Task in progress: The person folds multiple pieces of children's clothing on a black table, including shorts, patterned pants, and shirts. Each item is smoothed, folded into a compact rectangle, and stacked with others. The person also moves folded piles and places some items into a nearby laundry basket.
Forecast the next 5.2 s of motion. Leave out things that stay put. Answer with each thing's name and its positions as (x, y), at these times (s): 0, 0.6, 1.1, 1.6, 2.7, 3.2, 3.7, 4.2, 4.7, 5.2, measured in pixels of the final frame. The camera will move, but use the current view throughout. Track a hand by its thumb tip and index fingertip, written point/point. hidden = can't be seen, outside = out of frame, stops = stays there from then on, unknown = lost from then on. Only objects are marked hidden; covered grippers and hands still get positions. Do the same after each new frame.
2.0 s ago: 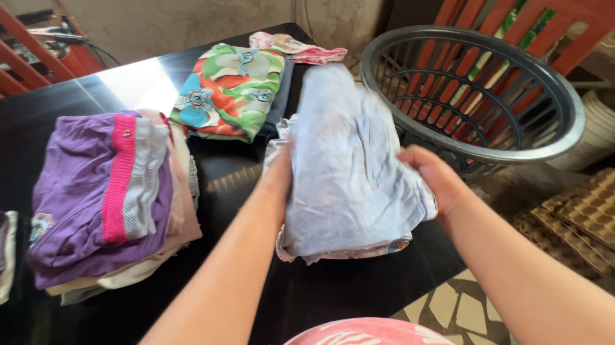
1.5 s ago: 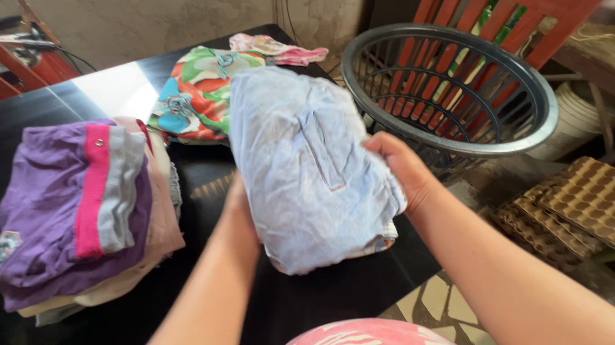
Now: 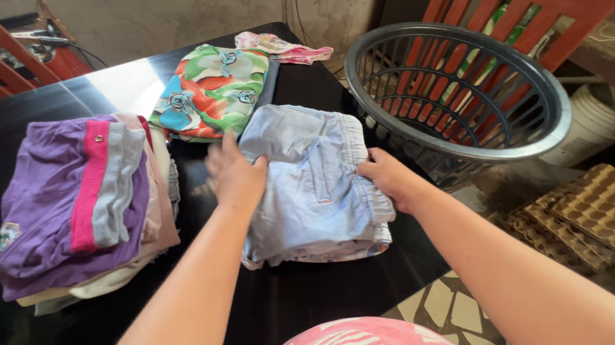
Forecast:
light blue shorts: (312, 180) (314, 176) (282, 222) stops
purple shorts with pink waistband: (75, 199) (75, 199) (75, 199) (87, 217) (288, 165) (319, 165) (299, 162) stops
pale pink shorts: (159, 206) (159, 206) (159, 206) (159, 206) (159, 206) (159, 206) (121, 193) (106, 190) (295, 82) (317, 157)
left hand: (264, 152)/(235, 130) (301, 159)/(287, 132) (250, 162)/(230, 132) (92, 228)/(64, 228) (240, 148)/(263, 136) (295, 162)/(278, 130) (124, 200)/(72, 192) (132, 184)/(132, 161) (295, 108)/(294, 56) (272, 170)/(273, 158)
right hand: (358, 168)/(357, 152) (327, 172)/(328, 143) (339, 166)/(336, 137) (140, 202)/(158, 190) (327, 139)/(313, 125) (336, 148)/(341, 108) (229, 156)/(224, 147) (182, 172)/(180, 189) (357, 59)/(335, 29) (350, 139)/(356, 111)

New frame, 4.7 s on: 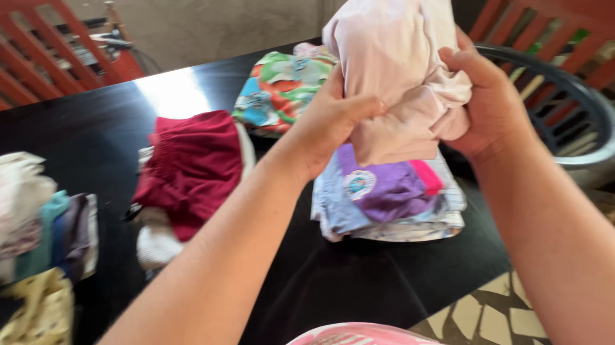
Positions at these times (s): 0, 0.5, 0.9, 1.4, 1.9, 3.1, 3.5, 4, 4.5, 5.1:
light blue shorts: (336, 206) (336, 206) (336, 206) (336, 206) (336, 206) (336, 206) (336, 206) (335, 165) (330, 218) (330, 218)
purple shorts with pink waistband: (389, 187) (389, 187) (389, 187) (389, 187) hidden hidden hidden (341, 187) (368, 190) (368, 190)
pale pink shorts: (399, 77) (383, 155) (372, 160) (372, 160) (372, 160) (372, 160) (370, 172) (367, 185) (380, 232) (380, 232)
dark red shorts: (192, 168) (192, 168) (178, 186) (186, 192) (246, 171) (411, 149) (387, 143) (377, 110) (385, 113) (376, 177)
green cartoon-print garment: (283, 91) (283, 91) (283, 91) (283, 91) (283, 91) (283, 91) (276, 90) (254, 88) (268, 92) (268, 92)
cream shorts with black drawstring: (161, 244) (161, 244) (161, 244) (161, 244) (161, 244) (161, 244) (161, 244) (161, 244) (161, 244) (185, 189)
left hand: (377, 105)/(373, 57) (331, 167)/(330, 156) (149, 189)/(118, 182) (180, 185)/(177, 189) (221, 149)/(243, 140) (365, 115)/(353, 85) (281, 157)/(284, 115) (292, 123)/(282, 118) (173, 212)/(120, 204) (183, 208)/(147, 203)
right hand: (442, 60)/(418, 32) (406, 141)/(412, 114) (262, 190)/(244, 179) (219, 174)/(214, 176) (286, 123)/(266, 125) (429, 133)/(421, 101) (385, 232)/(376, 181) (386, 196)/(379, 150) (402, 114)/(407, 99) (368, 142)/(371, 115)

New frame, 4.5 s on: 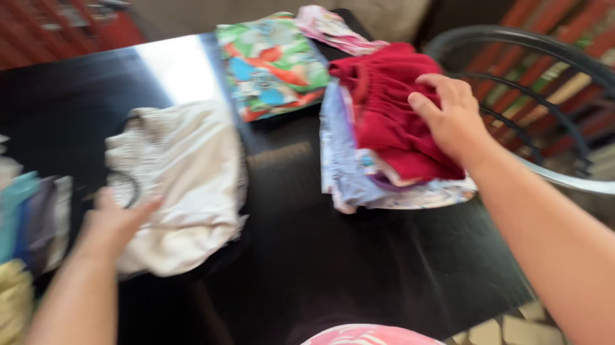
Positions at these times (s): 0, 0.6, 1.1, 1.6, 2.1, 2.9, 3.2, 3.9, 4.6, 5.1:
dark red shorts: (399, 110) (382, 182) (382, 182) (382, 182) (382, 182) (382, 182) hidden hidden hidden hidden
cream shorts with black drawstring: (178, 187) (196, 174) (191, 204) (199, 225) (254, 111) (402, 171) (402, 171) (402, 171) (402, 171) (410, 247)
frayed denim shorts with elastic waist: (153, 275) (153, 275) (153, 275) (153, 275) (153, 275) (153, 275) (153, 275) (208, 250) (395, 121) (393, 150)
left hand: (162, 199)/(107, 187) (172, 196)/(134, 188) (147, 221)/(148, 221) (155, 216)/(181, 224) (203, 112)/(227, 108) (328, 110)/(305, 80) (303, 160)/(297, 134) (176, 245)/(187, 237) (338, 108)/(346, 104) (322, 179)/(332, 191)
right hand: (416, 112)/(423, 96) (377, 141)/(382, 111) (233, 197)/(245, 192) (245, 215)/(245, 200) (310, 95)/(284, 61) (407, 98)/(416, 48) (364, 139)/(365, 109) (231, 232)/(229, 213) (429, 93)/(424, 89) (445, 159)/(431, 173)

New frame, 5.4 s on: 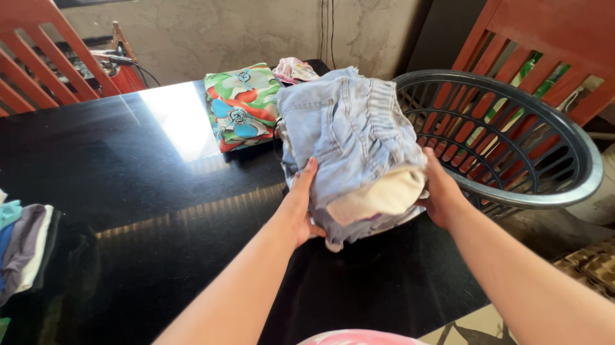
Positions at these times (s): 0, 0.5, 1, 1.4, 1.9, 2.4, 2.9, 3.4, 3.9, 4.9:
cream shorts with black drawstring: (377, 196) (347, 222) (347, 222) (347, 222) (347, 222) (347, 222) (347, 222) hidden hidden hidden
frayed denim shorts with elastic waist: (351, 134) (320, 151) (320, 151) (320, 151) (320, 151) (320, 151) (320, 151) hidden hidden hidden
gray folded top: outside outside outside outside outside (200, 297) (149, 228) stops
rust orange folded top: outside outside outside outside outside outside outside outside outside (160, 220)
left hand: (312, 161)/(311, 171) (144, 235)/(147, 223) outside outside outside (120, 322)/(142, 284) (27, 229)/(20, 194) outside outside outside
right hand: (428, 153)/(412, 159) (257, 293)/(263, 295) outside outside outside (247, 236)/(248, 225) (198, 199)/(197, 192) outside outside (71, 280)/(79, 280)

